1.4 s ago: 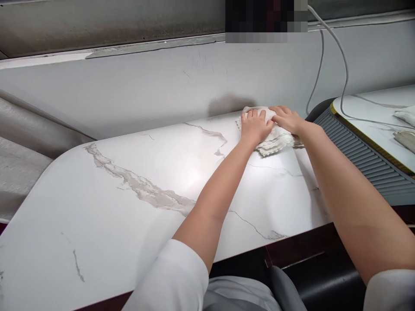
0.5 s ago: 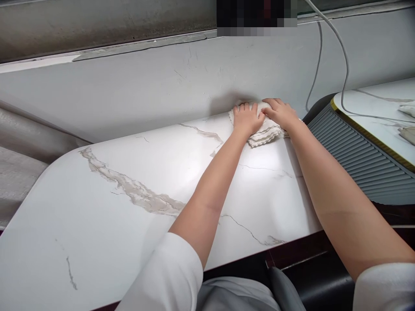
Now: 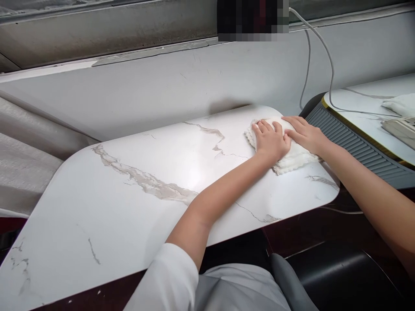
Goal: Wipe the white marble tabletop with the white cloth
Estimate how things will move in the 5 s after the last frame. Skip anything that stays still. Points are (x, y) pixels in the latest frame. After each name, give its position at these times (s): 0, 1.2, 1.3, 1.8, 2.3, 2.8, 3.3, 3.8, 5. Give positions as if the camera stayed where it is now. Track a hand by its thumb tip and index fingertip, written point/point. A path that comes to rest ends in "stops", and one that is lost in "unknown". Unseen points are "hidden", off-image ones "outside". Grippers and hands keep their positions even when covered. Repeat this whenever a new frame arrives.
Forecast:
white cloth with scalloped edges: (283, 146) (281, 188) (275, 180) (246, 135) (231, 129) (226, 130) (229, 157) (241, 203) (202, 154)
left hand: (284, 135)/(273, 123) (276, 177)/(268, 157) (271, 167)/(263, 150) (245, 124)/(242, 117) (229, 115)/(226, 111) (221, 118)/(218, 112) (227, 145)/(221, 134) (236, 194)/(230, 170) (195, 141)/(193, 131)
right hand: (285, 130)/(280, 119) (279, 171)/(274, 153) (273, 161)/(269, 146) (247, 122)/(248, 114) (232, 114)/(232, 108) (225, 116)/(225, 109) (230, 140)/(229, 129) (239, 186)/(238, 164) (201, 137)/(203, 128)

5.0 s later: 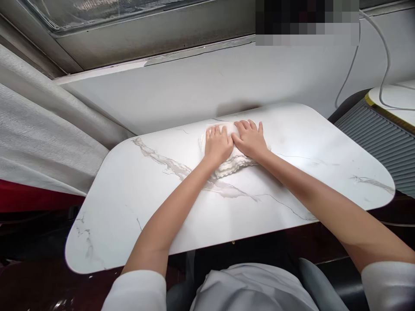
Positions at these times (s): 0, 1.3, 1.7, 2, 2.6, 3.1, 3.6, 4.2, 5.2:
white cloth with scalloped edges: (232, 149) (208, 158) (221, 195) (213, 226) (186, 188) (189, 144) (187, 137) (167, 149) (144, 239)
left hand: (228, 136)/(224, 127) (203, 145)/(202, 135) (216, 181)/(215, 163) (209, 211)/(213, 187) (180, 174)/(185, 162) (184, 133)/(186, 127) (181, 125)/(183, 120) (160, 139)/(164, 132) (137, 228)/(142, 205)
right hand: (234, 133)/(234, 124) (207, 144)/(210, 133) (221, 186)/(219, 163) (214, 221)/(209, 190) (184, 181)/(183, 161) (189, 136)/(189, 126) (185, 126)/(186, 120) (166, 142)/(168, 131) (141, 244)/(142, 210)

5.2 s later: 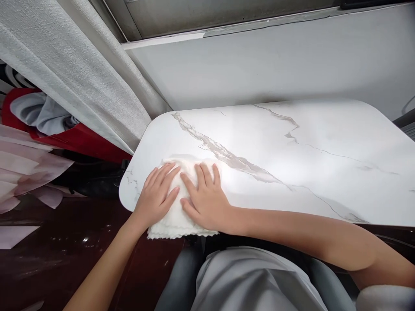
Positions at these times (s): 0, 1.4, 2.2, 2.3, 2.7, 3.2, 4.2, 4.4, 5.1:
white cloth with scalloped edges: (182, 197) (175, 129) (169, 126) (166, 131) (158, 151) (151, 179) (162, 162) (166, 147) (184, 122)
left hand: (177, 187)/(181, 169) (170, 116)/(172, 113) (163, 115)/(166, 111) (161, 118)/(163, 114) (153, 137)/(157, 130) (142, 163)/(144, 154) (154, 147)/(161, 142) (160, 133)/(167, 127) (179, 110)/(182, 106)
right hand: (181, 199)/(182, 173) (175, 124)/(177, 115) (169, 123)/(172, 113) (167, 127)/(170, 116) (158, 149)/(162, 134) (149, 179)/(152, 159) (162, 150)/(163, 142) (168, 135)/(168, 127) (185, 111)/(186, 107)

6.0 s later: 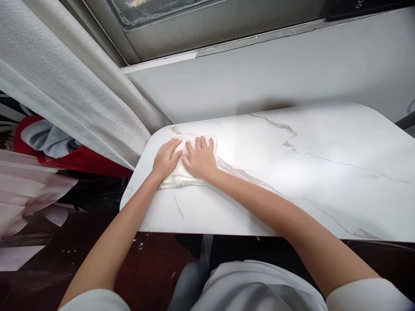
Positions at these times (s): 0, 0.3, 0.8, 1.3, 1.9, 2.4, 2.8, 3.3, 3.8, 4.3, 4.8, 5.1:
white cloth with scalloped edges: (184, 162) (175, 191) (188, 214) (205, 194) (205, 142) (212, 130) (221, 128) (224, 147) (234, 195) (271, 215) (268, 176) (255, 145)
left hand: (181, 150)/(183, 142) (169, 178)/(172, 165) (178, 206)/(178, 187) (197, 180)/(196, 166) (201, 131)/(202, 124) (208, 119)/(209, 114) (218, 117)/(219, 112) (223, 137)/(223, 128) (229, 183)/(227, 166) (269, 204)/(264, 179) (264, 163)/(264, 149) (253, 130)/(253, 124)
right hand: (186, 154)/(188, 143) (174, 187)/(176, 169) (185, 217)/(183, 192) (204, 190)/(200, 171) (205, 136)/(204, 127) (213, 121)/(211, 116) (223, 120)/(222, 114) (228, 142)/(227, 131) (235, 193)/(232, 171) (272, 209)/(261, 183) (271, 165)/(262, 151) (261, 131)/(253, 125)

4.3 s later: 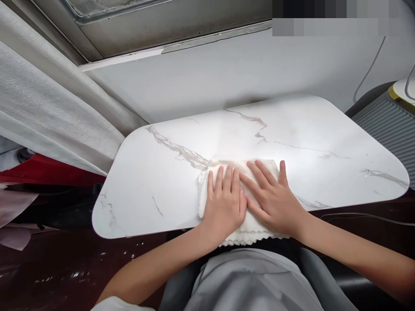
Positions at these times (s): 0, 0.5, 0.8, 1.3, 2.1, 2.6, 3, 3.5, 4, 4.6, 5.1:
white cloth with scalloped edges: (244, 202) (242, 167) (231, 140) (228, 121) (248, 125) (265, 176) (292, 196) (303, 173) (274, 134) (268, 118) (280, 117)
left hand: (242, 192)/(238, 170) (237, 155)/(237, 142) (226, 125)/(227, 119) (222, 108)/(222, 105) (244, 114)/(241, 107) (269, 169)/(265, 145) (300, 195)/(296, 166) (307, 168)/(308, 144) (272, 125)/(269, 113) (268, 103)/(266, 98) (281, 106)/(275, 100)
right hand: (245, 196)/(234, 174) (243, 156)/(236, 144) (234, 125)/(228, 121) (229, 108)/(225, 105) (252, 114)/(246, 108) (271, 165)/(262, 149) (297, 185)/(283, 162) (308, 161)/(295, 144) (278, 122)/(268, 115) (273, 103)/(266, 99) (285, 104)/(278, 99)

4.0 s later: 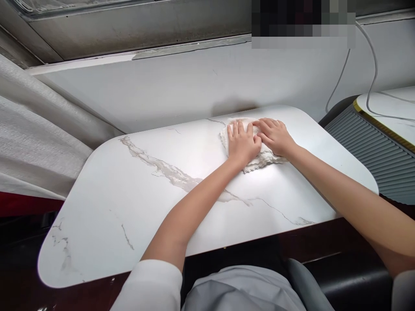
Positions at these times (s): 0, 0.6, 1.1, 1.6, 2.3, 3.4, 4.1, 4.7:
white cloth with scalloped edges: (257, 145) (251, 128) (262, 127) (280, 153) (332, 191) (291, 128) (280, 119) (306, 142)
left hand: (254, 137)/(251, 124) (249, 114)/(248, 109) (262, 117)/(257, 110) (284, 142)/(274, 129) (348, 189)/(332, 162) (297, 118)/(292, 113) (282, 109)/(279, 106) (312, 133)/(302, 123)
right hand: (260, 133)/(250, 126) (254, 114)/(248, 109) (266, 115)/(259, 110) (285, 139)/(276, 130) (342, 181)/(326, 158) (296, 111)/(293, 106) (282, 105)/(283, 102) (311, 127)/(309, 118)

